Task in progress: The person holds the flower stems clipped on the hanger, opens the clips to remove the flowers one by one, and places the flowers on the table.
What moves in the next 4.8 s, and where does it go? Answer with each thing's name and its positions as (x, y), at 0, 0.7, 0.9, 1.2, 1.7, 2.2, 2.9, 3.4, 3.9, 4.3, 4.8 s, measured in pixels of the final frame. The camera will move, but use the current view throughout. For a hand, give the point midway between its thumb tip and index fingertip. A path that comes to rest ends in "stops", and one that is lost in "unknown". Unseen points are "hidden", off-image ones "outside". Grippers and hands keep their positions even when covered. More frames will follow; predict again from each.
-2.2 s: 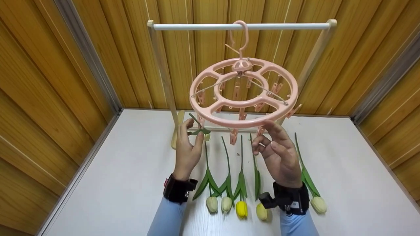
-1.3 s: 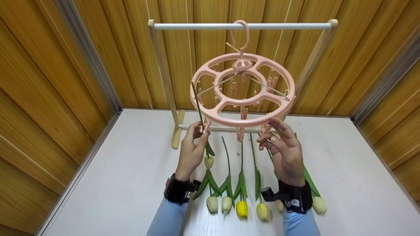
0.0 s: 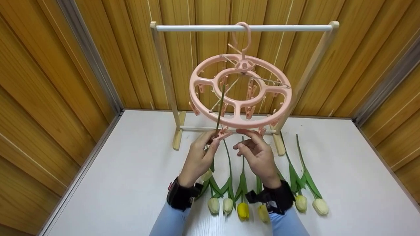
cream tulip with green stem: (216, 136) (224, 138) (224, 138) (222, 142) (222, 146) stops
left hand: (224, 137) (232, 141) (232, 141) (230, 141) (227, 148) (226, 150) stops

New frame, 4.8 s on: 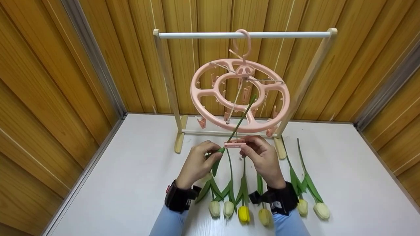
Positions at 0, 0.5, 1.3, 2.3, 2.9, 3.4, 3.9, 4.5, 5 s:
cream tulip with green stem: (222, 150) (222, 149) (221, 149) (221, 149) (220, 150) (218, 150) (215, 151) (210, 152) (202, 152)
left hand: (226, 155) (226, 156) (225, 155) (224, 155) (224, 156) (223, 155) (220, 156) (215, 158) (207, 157)

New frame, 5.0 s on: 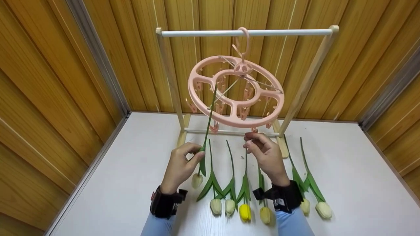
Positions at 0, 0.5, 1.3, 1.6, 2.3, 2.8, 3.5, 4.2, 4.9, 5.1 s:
cream tulip with green stem: (203, 149) (194, 149) (187, 150) (186, 151) (186, 153) (187, 156) (189, 162) (190, 166) (190, 171) (190, 172)
left hand: (208, 154) (199, 154) (192, 153) (191, 154) (190, 158) (190, 159) (191, 165) (191, 170) (191, 176) (191, 177)
right hand: (251, 142) (251, 145) (249, 149) (247, 150) (241, 153) (237, 154) (233, 157) (227, 162) (224, 165) (222, 166)

